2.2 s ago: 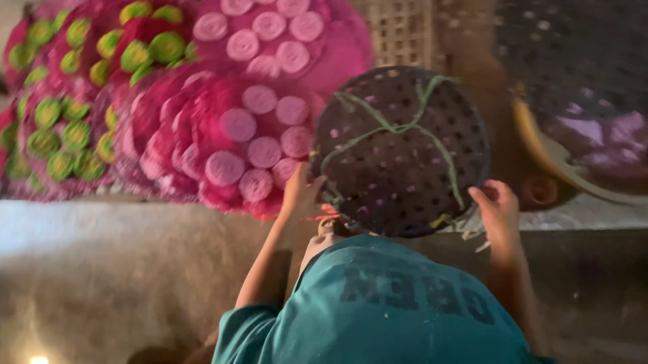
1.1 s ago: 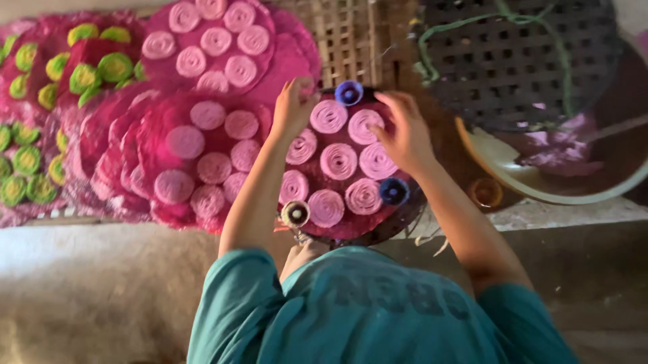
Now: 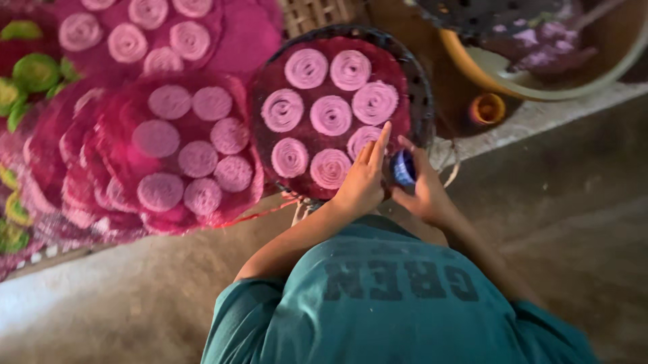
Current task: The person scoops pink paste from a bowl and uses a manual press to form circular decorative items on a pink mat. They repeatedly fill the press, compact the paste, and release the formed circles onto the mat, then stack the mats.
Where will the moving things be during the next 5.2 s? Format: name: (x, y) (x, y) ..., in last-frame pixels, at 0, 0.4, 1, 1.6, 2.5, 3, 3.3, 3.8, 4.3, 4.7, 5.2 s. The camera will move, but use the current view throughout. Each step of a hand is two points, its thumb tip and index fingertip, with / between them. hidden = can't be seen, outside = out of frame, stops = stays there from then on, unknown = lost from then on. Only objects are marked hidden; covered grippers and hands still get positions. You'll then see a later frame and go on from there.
dark woven tray with blue rim: (346, 116) (346, 116) (346, 116) (346, 116) (346, 116) (346, 116) (325, 121) (346, 68) outside outside outside
crimson mat with pink swirls: (330, 115) (330, 115) (330, 115) (338, 130) (300, 58) (200, 7) stops
small blue cup: (404, 167) (473, 116) (490, 120) stops
small indigo cup: hidden hidden hidden hidden hidden hidden hidden hidden (395, 70) (379, 92) (372, 186)
left hand: (388, 184)/(384, 122) (333, 166)/(316, 128) (258, 137)/(246, 123) (266, 110)/(261, 94) (214, 51)/(209, 46) (203, 105)/(201, 97) (261, 102)/(251, 88) (199, 73)/(206, 65) outside (261, 136)/(243, 104) (355, 218)/(358, 180)
right hand: (395, 190)/(405, 139) (456, 126)/(500, 100) (406, 101)/(411, 89) (410, 87)/(414, 85) outside (365, 78)/(366, 53) (421, 146)/(432, 135) (448, 118)/(457, 102) outside (374, 106)/(380, 69) (364, 203)/(366, 164)

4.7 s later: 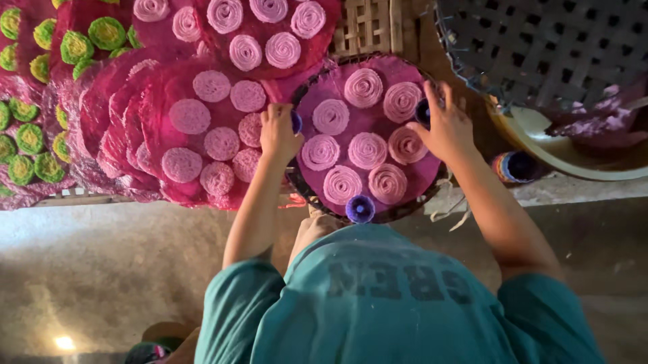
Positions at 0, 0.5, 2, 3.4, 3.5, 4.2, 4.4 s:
brown woven tray with red string: (367, 140) (367, 140) (367, 140) (367, 140) (367, 140) (352, 137) (370, 128)
purple-pink mat with pink swirls: (367, 144) (367, 144) (366, 146) (278, 4) stops
small indigo cup: (425, 111) (402, 206) (536, 216) stops
left hand: (301, 136)/(290, 103) (378, 232)/(388, 195) (304, 136)/(294, 117) (228, 77)/(248, 72) (270, 138)/(275, 132) (289, 176)/(284, 163) (287, 179)/(282, 168)
right hand: (418, 125)/(431, 90) (391, 220)/(400, 183) (496, 179)/(565, 177) (404, 113)/(415, 95) (417, 162)/(441, 151) (398, 210)/(408, 204) (426, 233)/(443, 221)

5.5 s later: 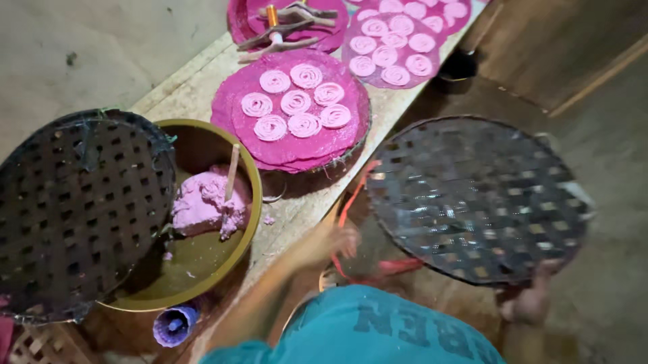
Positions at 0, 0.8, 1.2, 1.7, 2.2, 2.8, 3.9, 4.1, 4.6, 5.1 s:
dark woven tray with blue rim: (81, 212) (81, 212) (81, 212) (81, 212) (81, 212) (81, 212) (81, 212) (81, 212) (81, 212) (127, 197)
brown woven tray with red string: (476, 200) (462, 160) (405, 151) (344, 100) (330, 85) (334, 108) stops
magenta mat with pink swirls: (295, 103) (323, 90) (361, 99) (353, 90) (323, 98) stops
small violet-blue cup: hidden hidden hidden hidden hidden hidden (321, 173) (341, 168) (349, 160) (349, 160)
small indigo cup: (173, 327) (173, 327) (173, 327) (173, 327) (173, 327) (173, 327) (313, 134) (262, 95) (353, 54) (358, 58)
left hand: (351, 224)/(352, 215) (349, 112)/(347, 109) (407, 114)/(405, 108) (441, 119)/(435, 107) (325, 155)/(315, 145) (258, 235)/(248, 238) (344, 171)/(291, 151) (356, 168)/(317, 143) (172, 249)/(136, 268) (115, 278)/(109, 274)
right hand: (544, 260)/(526, 241) (567, 157)/(528, 152) (465, 144)/(451, 144) (422, 95)/(409, 95) (396, 74)/(396, 60) (414, 37)/(421, 19) (320, 145)/(292, 128) (270, 114)/(251, 88) (353, 72)/(346, 39) (363, 65)/(359, 47)

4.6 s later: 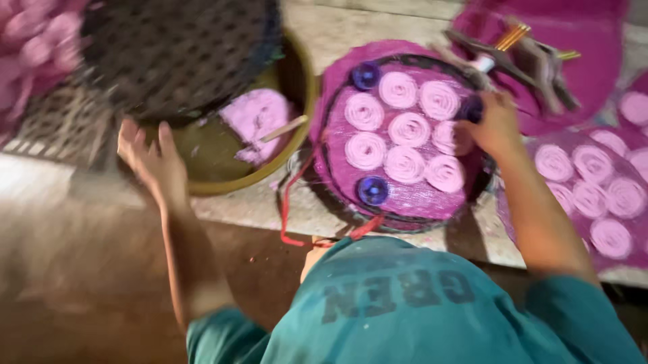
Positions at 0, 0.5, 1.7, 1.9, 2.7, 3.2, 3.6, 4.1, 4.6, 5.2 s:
dark woven tray with blue rim: (180, 51) (178, 60) (401, 136) (395, 136) (408, 148) stops
sheer mauve mat with pink swirls: (582, 197) (582, 197) (582, 197) (582, 197) (560, 200) (564, 208) (647, 181) (402, 144) (411, 146) (411, 146)
small blue cup: (134, 178) (134, 178) (134, 178) (134, 178) (134, 178) (134, 178) (134, 178) (134, 178) (159, 179) (127, 201)
left hand: (169, 131)/(131, 121) (126, 110)/(125, 103) (315, 180)/(305, 162) (308, 179)/(293, 160) (479, 164)/(482, 139) (514, 157)/(510, 147) (565, 107)/(556, 97) (331, 122)/(323, 121) (165, 191)/(127, 172) (139, 198)/(114, 188)
right hand: (456, 124)/(482, 89) (465, 129)/(478, 111) (485, 152)/(491, 139) (469, 151)/(479, 139) (616, 252)/(618, 259) (605, 252)/(616, 256) outside (484, 124)/(488, 124) (527, 146)/(537, 137) (512, 133)/(521, 123)

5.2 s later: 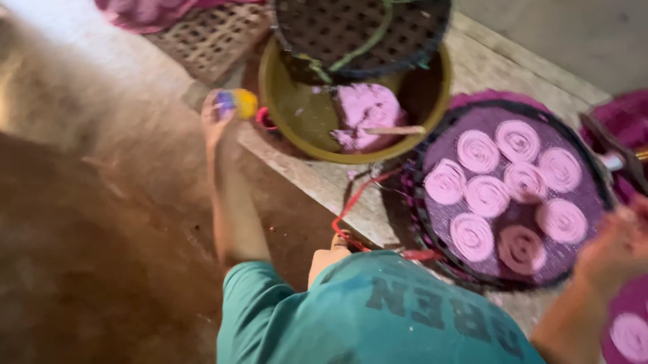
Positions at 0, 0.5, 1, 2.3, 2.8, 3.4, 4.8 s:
dark woven tray with green string: (361, 25) (361, 25) (361, 25) outside outside (550, 188) (503, 193)
bright pink mat with pink swirls: (626, 329) (626, 329) (626, 329) (626, 329) (626, 329) (626, 329) outside
small blue cup: (223, 103) (421, 167) (466, 135) (596, 186) (529, 297) (495, 271) (495, 271)
small whitish cup: hidden hidden (454, 135) (480, 96) (480, 96) hidden hidden
small yellow-orange cup: (244, 103) (323, 152) (412, 207) (417, 200) (417, 200) hidden hidden
left hand: (236, 104)/(222, 86) (420, 189)/(445, 129) (425, 222)/(429, 164) (283, 34)/(273, 34) (286, 22)/(286, 3) (422, 172)/(426, 148) (617, 281)/(605, 261)
right hand: (613, 218)/(628, 213) (448, 163)/(439, 152) (478, 136)/(479, 130) (628, 191)/(631, 184) (564, 296)/(572, 293) (636, 259)/outside outside

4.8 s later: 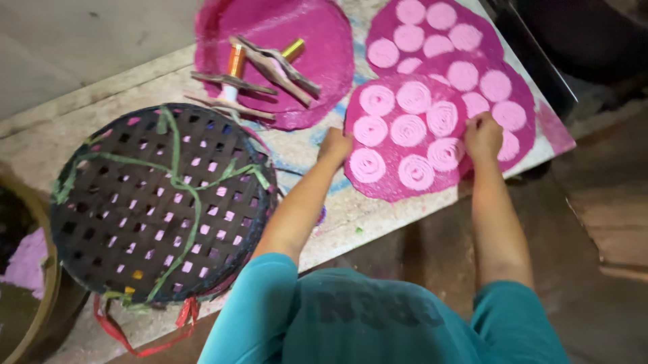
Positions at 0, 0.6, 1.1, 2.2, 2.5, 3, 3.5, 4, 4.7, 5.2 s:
bright pink mat with pink swirls: (408, 133) (228, 153) (184, 196) stops
small magenta cup: hidden hidden hidden outside outside outside (72, 251) (215, 113) (226, 133) (226, 133)
small orange-brown cup: hidden hidden hidden hidden hidden hidden (92, 255) (105, 199) stops
left hand: (350, 133)/(337, 128) (132, 165)/(137, 167) (7, 323)/(14, 323) outside outside outside (97, 334)/outside outside outside outside
right hand: (469, 119)/(475, 121) (296, 73)/(305, 78) (312, 174)/(309, 152) (162, 263)/(151, 240) (130, 276)/(112, 253) outside (84, 247)/(78, 243) (223, 103)/(216, 96) (242, 139)/(239, 131) (223, 153)/(220, 144)

